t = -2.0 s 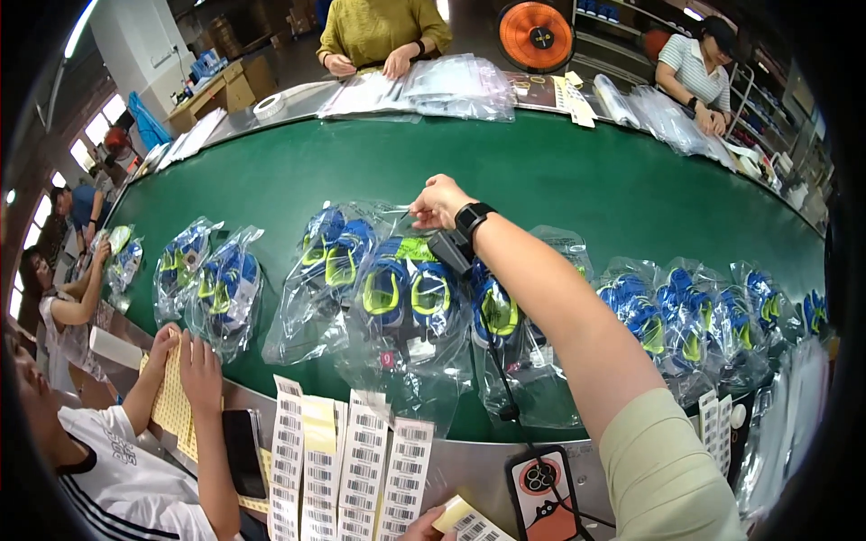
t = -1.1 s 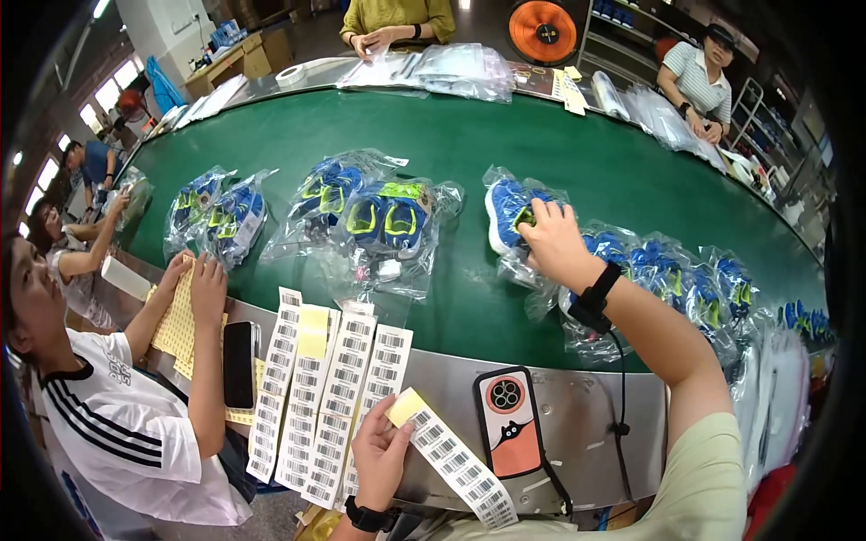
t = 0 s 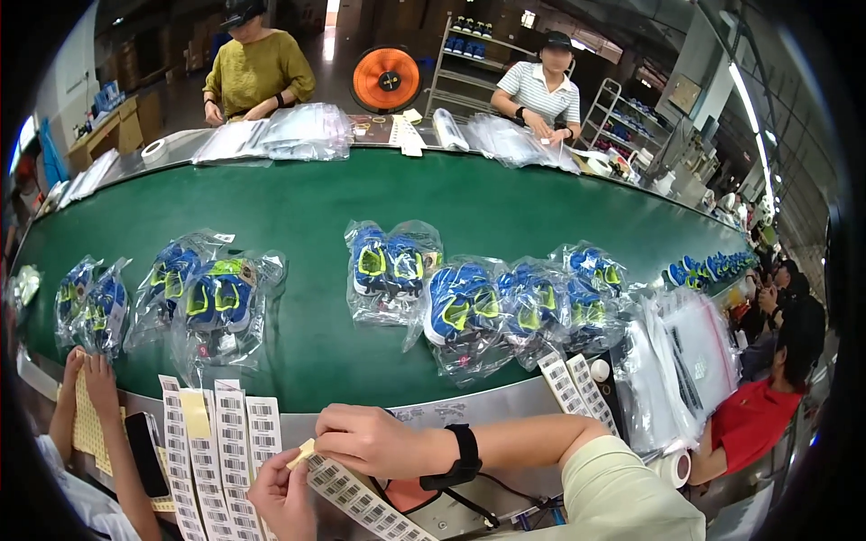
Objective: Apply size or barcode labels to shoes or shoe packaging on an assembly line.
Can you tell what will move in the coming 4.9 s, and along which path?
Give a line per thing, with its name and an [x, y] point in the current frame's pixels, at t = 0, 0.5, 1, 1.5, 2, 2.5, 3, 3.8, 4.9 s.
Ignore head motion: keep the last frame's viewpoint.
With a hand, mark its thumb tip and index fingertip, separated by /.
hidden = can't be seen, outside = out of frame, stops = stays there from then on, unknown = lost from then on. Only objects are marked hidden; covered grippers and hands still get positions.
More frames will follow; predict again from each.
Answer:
barcode label strip with yellow backing: [359, 498] [361, 498] [380, 498] [380, 496] [371, 499] [366, 501] [381, 498] [377, 519] [380, 505]
bagged pair of blue shoes: [223, 299] [223, 299] [223, 299] [223, 299] [223, 299] [188, 293] [154, 312] stops
bagged pair of blue shoes: [391, 268] [391, 268] [391, 268] [391, 268] [391, 268] [391, 268] [349, 264] [276, 309] [272, 298]
white barcode sticker: hidden hidden hidden [258, 246] [232, 246] [241, 259] [215, 269] stops
left hand: [298, 465]/[296, 452] [308, 468]/[309, 457] [332, 471]/[306, 446] [350, 486]/[321, 463] [347, 487]/[315, 464] [348, 493]/[318, 470] [350, 485]/[316, 460] [329, 488]/[322, 474] [340, 489]/[319, 468]
right hand: [328, 455]/[326, 447] [336, 456]/[336, 449] [348, 442]/[344, 436] [268, 271]/[294, 251] [280, 245]/[284, 248] [268, 264]/[274, 263] [347, 235]/[359, 222] [349, 474]/[344, 468] [330, 237]/[331, 237]

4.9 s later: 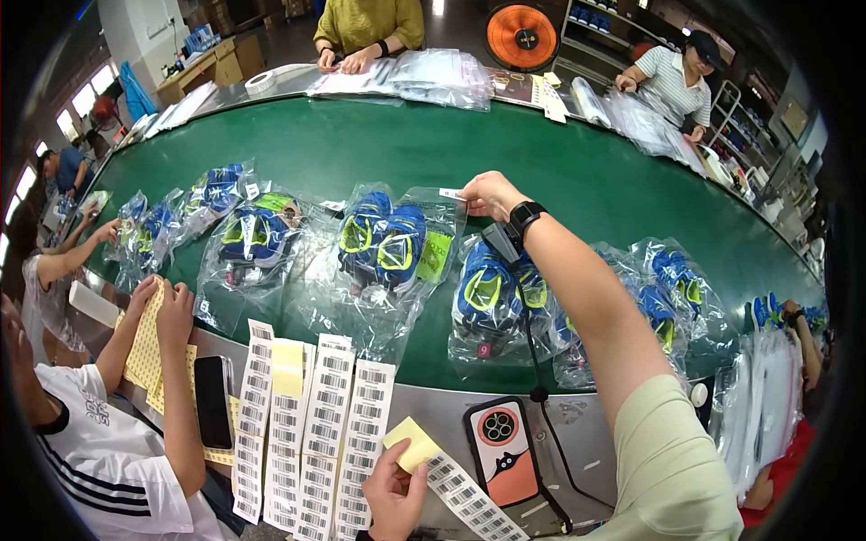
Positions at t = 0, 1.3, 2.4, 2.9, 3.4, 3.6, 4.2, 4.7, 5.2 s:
barcode label strip with yellow backing: [457, 490] [323, 284] [421, 404] [362, 373] [356, 358] [377, 354] [455, 339] [478, 411] [449, 475]
bagged pair of blue shoes: [386, 246] [286, 252] stops
white barcode sticker: [452, 195] [522, 308] stops
left hand: [421, 466]/[406, 441] [508, 434]/[485, 424] [465, 392]/[447, 399] [506, 390]/[478, 389] [501, 369]/[486, 372] [521, 404]/[524, 389] [564, 452]/[564, 445] [454, 480]/[425, 464] [450, 492]/[450, 473]
right hand: [459, 191]/[461, 191] [357, 340]/[376, 333] [358, 318]/[360, 316] [423, 301]/[418, 314] [418, 321]/[426, 307] [405, 322]/[407, 311] [462, 337]/[458, 325] [489, 424]/[476, 424] [484, 486]/[486, 477]

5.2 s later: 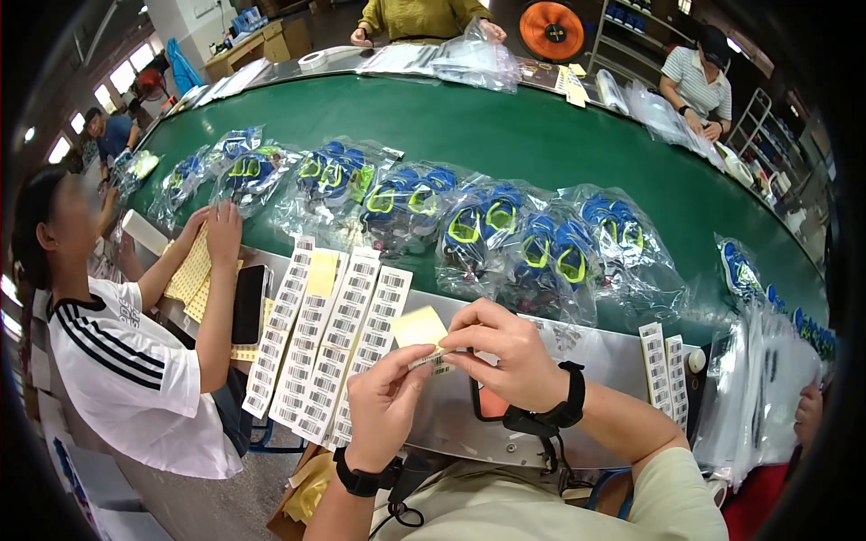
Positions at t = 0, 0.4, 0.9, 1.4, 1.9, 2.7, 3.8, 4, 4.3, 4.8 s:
barcode label strip with yellow backing: [425, 341] [435, 363] [410, 353] [413, 348] [418, 358] [418, 346] [451, 351] [440, 329] [426, 326] [424, 319]
bagged pair of blue shoes: [407, 202] [407, 202] [407, 202] [407, 202] [378, 196] [329, 171] stops
bagged pair of blue shoes: [482, 225] [482, 225] [468, 214] [547, 192] [554, 188] [494, 194] [413, 193] stops
white barcode sticker: hidden hidden [433, 196] [507, 141] [450, 171] [440, 170] hidden hidden hidden hidden
white barcode sticker: hidden hidden hidden hidden hidden hidden [450, 359] [447, 306] [441, 225] [422, 229]
left hand: [426, 367]/[427, 345] [432, 374]/[423, 340] [415, 374]/[395, 343] [418, 378]/[399, 347] [421, 387]/[405, 359] [419, 372]/[401, 340] [455, 375]/[437, 332] [448, 359]/[429, 316] [429, 364]/[414, 327] [429, 339]/[426, 326]
right hand: [453, 354]/[455, 343] [454, 358]/[456, 351] [470, 246]/[445, 203] [537, 197]/[525, 155] [459, 174]/[464, 177] [482, 195]/[491, 171] [477, 353]/[480, 345] [470, 329]/[474, 320] [474, 235]/[477, 227] [445, 222]/[446, 225]

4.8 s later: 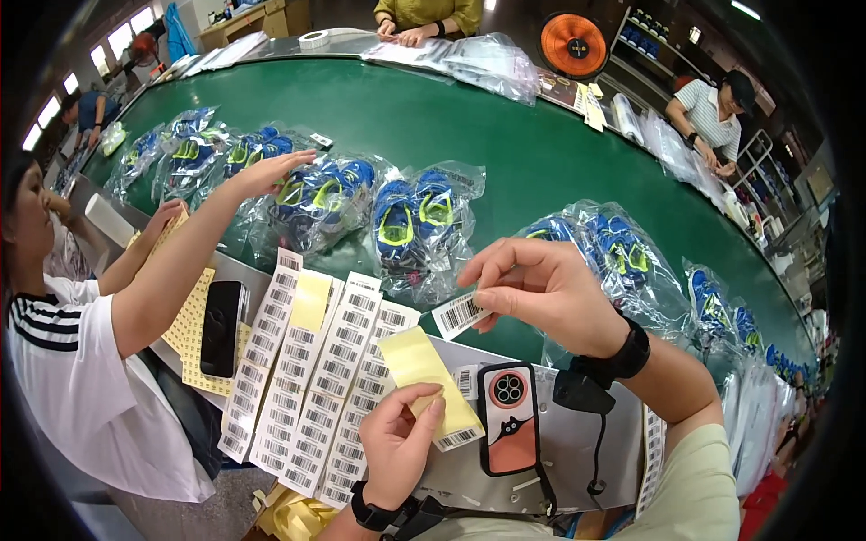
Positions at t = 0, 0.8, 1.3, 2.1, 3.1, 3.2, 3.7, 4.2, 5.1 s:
barcode label strip with yellow backing: [430, 385] [429, 426] [437, 424] [444, 424] [505, 431] [509, 435] [481, 439] [478, 454] [484, 457]
bagged pair of blue shoes: [548, 241] [548, 241] [548, 241] [500, 239] [464, 233] [464, 233] [464, 233] [426, 221] [420, 215]
white barcode sticker: [461, 314] [459, 167] [445, 175] stops
white barcode sticker: hidden hidden hidden hidden [511, 436] [508, 435] [591, 200] [553, 164] [521, 203]
left hand: [436, 408]/[432, 393] [415, 452]/[417, 445] [422, 457]/[424, 448] [429, 443]/[431, 425] [488, 433]/[482, 401] [489, 435]/[483, 405] [452, 426]/[438, 398] [444, 438]/[434, 413] [449, 442]/[437, 414]
right hand: [483, 295]/[482, 297] [462, 166]/[462, 170] [444, 175]/[448, 175] [483, 258]/[484, 220] [512, 415]/[527, 412] [522, 416]/[533, 409] [574, 238]/[575, 220] [519, 211]/[541, 177] [514, 204]/[517, 206]

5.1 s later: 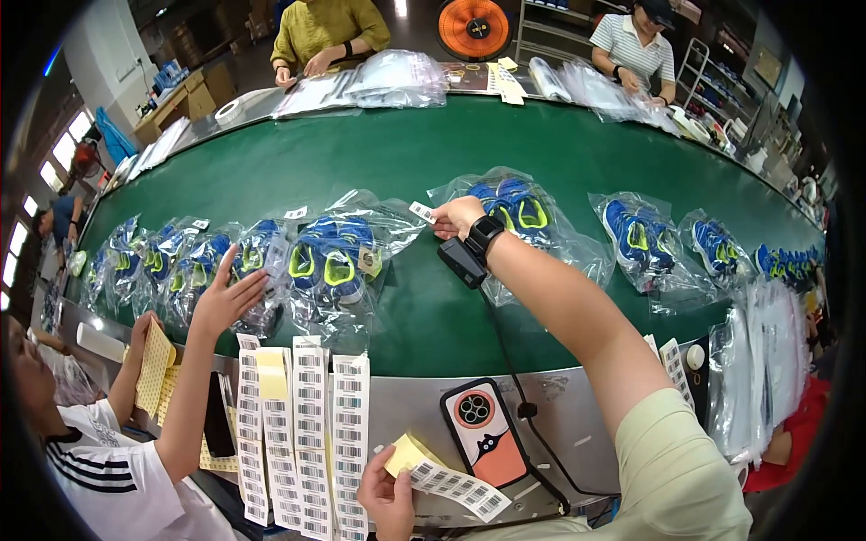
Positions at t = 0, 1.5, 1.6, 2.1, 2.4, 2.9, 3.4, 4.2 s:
barcode label strip with yellow backing: [447, 481] [445, 481] [448, 479] [441, 479] [425, 472] [472, 478] [481, 471] [507, 464]
bagged pair of blue shoes: [329, 260] [302, 265] [306, 262] [288, 264] stops
bagged pair of blue shoes: [514, 212] [514, 212] [514, 212] [459, 229] [436, 240] stops
white barcode sticker: [424, 212] [390, 220] [399, 218] [385, 231] hidden hidden hidden hidden
left hand: [405, 474]/[387, 448] [410, 473]/[393, 450] [412, 472]/[396, 448] [410, 468]/[389, 441] [397, 466]/[379, 450] [422, 459]/[418, 446] [444, 458]/[434, 442] [473, 453]/[463, 436]
right hand: [425, 213]/[429, 214] [398, 221]/[401, 220] [403, 222]/[406, 218] [468, 237]/[484, 199] [428, 344]/[422, 323] [466, 445]/[463, 439] [477, 442]/[469, 430] [504, 429]/[503, 421]

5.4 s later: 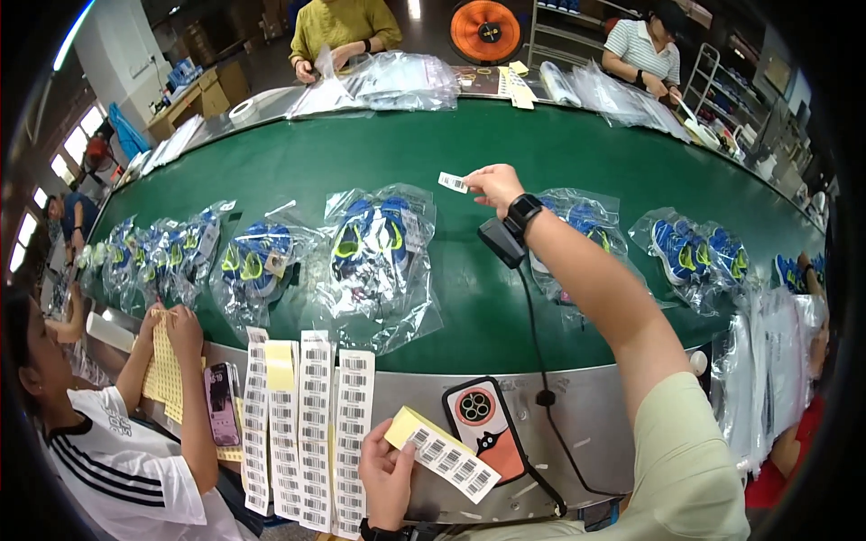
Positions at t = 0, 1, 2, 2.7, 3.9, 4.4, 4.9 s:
barcode label strip with yellow backing: [444, 456] [458, 465] [491, 474] [472, 413] [453, 427] [486, 442] [452, 461]
white barcode sticker: [453, 183] [419, 196] stops
white barcode sticker: hidden hidden hidden [529, 299] [525, 305] [488, 408] [518, 192]
left hand: [412, 446]/[392, 423] [428, 461]/[407, 437] [455, 453]/[449, 440] [457, 449]/[434, 419] [456, 422]/[451, 412] [496, 420]/[498, 419] [434, 442]/[438, 436]
right hand: [460, 184]/[463, 186] [455, 185]/[466, 180] [489, 441]/[488, 435] [560, 297]/[560, 295] [549, 278]/[552, 283] [488, 363]/[489, 362] [524, 190]/[531, 190]

